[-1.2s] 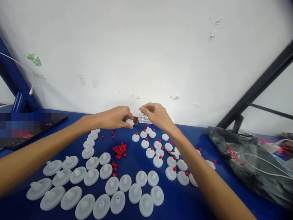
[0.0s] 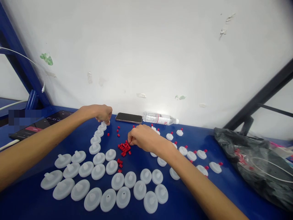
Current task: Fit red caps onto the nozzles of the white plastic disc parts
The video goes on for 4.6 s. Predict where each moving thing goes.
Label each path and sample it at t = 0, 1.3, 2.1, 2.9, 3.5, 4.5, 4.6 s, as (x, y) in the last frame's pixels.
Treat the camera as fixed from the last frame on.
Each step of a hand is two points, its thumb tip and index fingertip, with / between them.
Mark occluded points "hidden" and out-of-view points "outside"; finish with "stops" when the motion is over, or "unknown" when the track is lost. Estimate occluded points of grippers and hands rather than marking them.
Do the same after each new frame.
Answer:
white plastic disc with nozzle: (104, 124) (134, 111) (142, 110) (137, 118) (142, 130) stops
white plastic disc with nozzle: (102, 128) (102, 128) (102, 128) hidden hidden (105, 122) (111, 116)
left hand: (109, 123)/(108, 120) (138, 117)/(135, 113) (148, 113)/(145, 108) (142, 124)/(136, 119) (135, 129)/(132, 127) (111, 124)/(109, 121) (113, 120)/(112, 116)
right hand: (134, 142)/(131, 146) (141, 110)/(136, 111) (139, 105)/(136, 103) (138, 114)/(140, 117) (144, 124)/(143, 126) (126, 141)/(126, 143) (127, 140)/(127, 142)

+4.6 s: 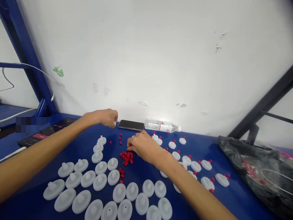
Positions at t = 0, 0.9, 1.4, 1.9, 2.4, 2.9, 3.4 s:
white plastic disc with nozzle: (114, 123) (134, 122) (140, 117) (139, 115) (132, 125) (129, 134) (129, 134)
small red cap: hidden (140, 119) (138, 117) (136, 115) (132, 119) (130, 130) (130, 130)
left hand: (116, 128)/(115, 124) (141, 127)/(135, 127) (148, 121)/(143, 118) (143, 117)/(146, 116) (136, 124)/(135, 123) (131, 122)/(130, 121) (116, 116)/(116, 106)
right hand: (129, 148)/(129, 150) (135, 120)/(138, 121) (142, 114)/(137, 116) (140, 113)/(138, 111) (146, 117)/(144, 116) (139, 133)/(134, 131) (132, 152)/(132, 153)

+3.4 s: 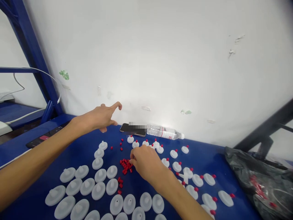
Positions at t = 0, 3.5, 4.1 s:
white plastic disc with nozzle: (103, 145) (122, 156) (140, 150)
small red cap: hidden (126, 146) (143, 145)
right hand: (132, 160)/(132, 161) (125, 153)/(129, 155) (139, 161)/(137, 161)

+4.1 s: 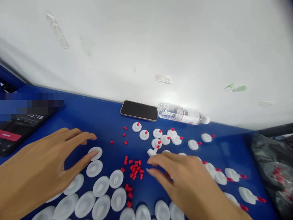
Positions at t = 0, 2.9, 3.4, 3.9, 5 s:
white plastic disc with nozzle: (152, 152) (159, 157) stops
white plastic disc with nozzle: (95, 153) (131, 201) (125, 190) (133, 172) (145, 154)
small red cap: hidden hidden (125, 214) (133, 188) (147, 152)
right hand: (152, 166)/(150, 168) outside/(120, 202) outside/(115, 208) (125, 197)/(129, 164) (181, 199)/(166, 195)

